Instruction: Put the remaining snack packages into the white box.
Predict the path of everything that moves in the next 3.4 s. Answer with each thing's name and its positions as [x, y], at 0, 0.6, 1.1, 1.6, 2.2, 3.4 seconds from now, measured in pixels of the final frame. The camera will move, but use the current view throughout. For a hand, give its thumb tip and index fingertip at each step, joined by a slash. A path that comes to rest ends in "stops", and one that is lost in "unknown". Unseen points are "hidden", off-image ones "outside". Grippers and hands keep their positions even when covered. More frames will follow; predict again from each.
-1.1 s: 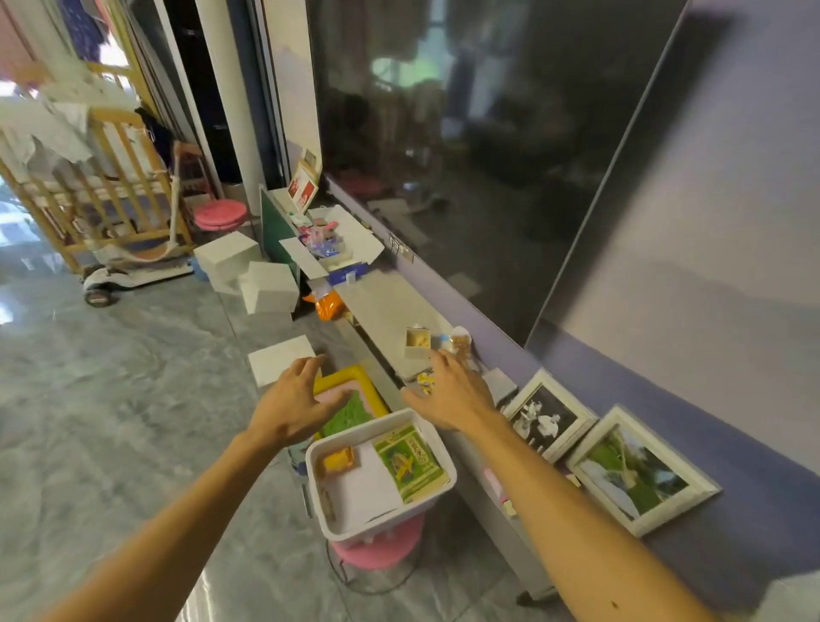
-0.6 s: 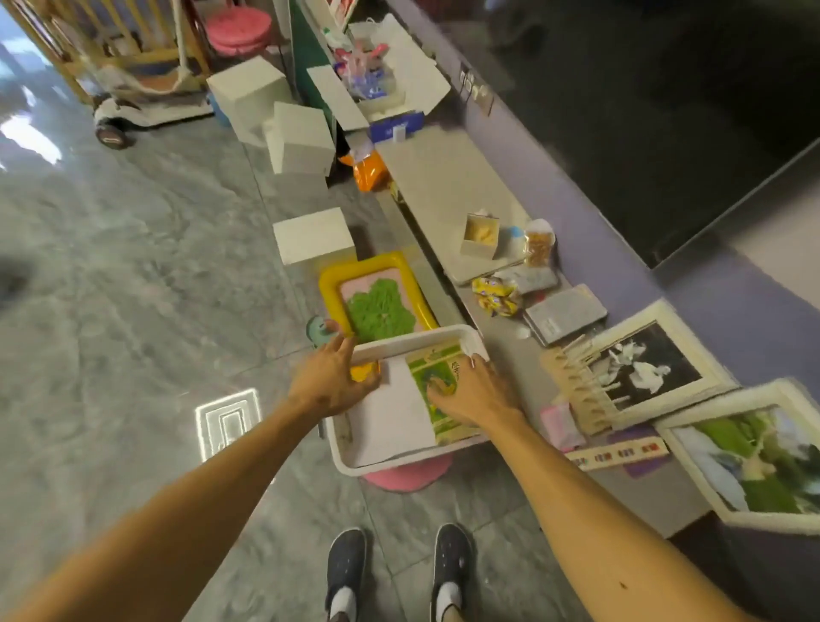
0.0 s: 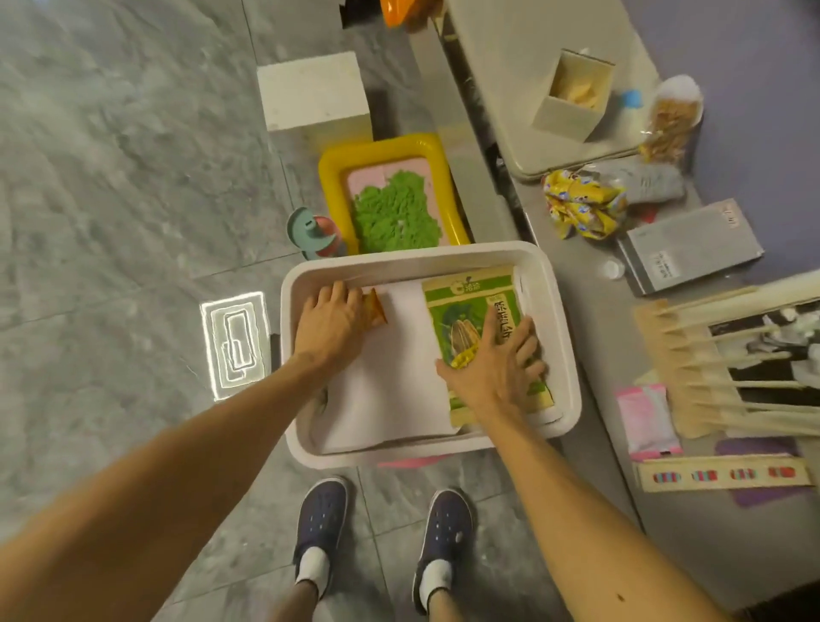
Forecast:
small orange snack packet: [365, 309] [313, 159] hidden hidden hidden outside
green sunflower seed bag: [486, 344] [565, 240] hidden hidden hidden hidden
left hand: [355, 329]/[354, 301] [341, 202]/[300, 140] unknown
right hand: [431, 361]/[497, 306] [456, 265]/[603, 153] unknown

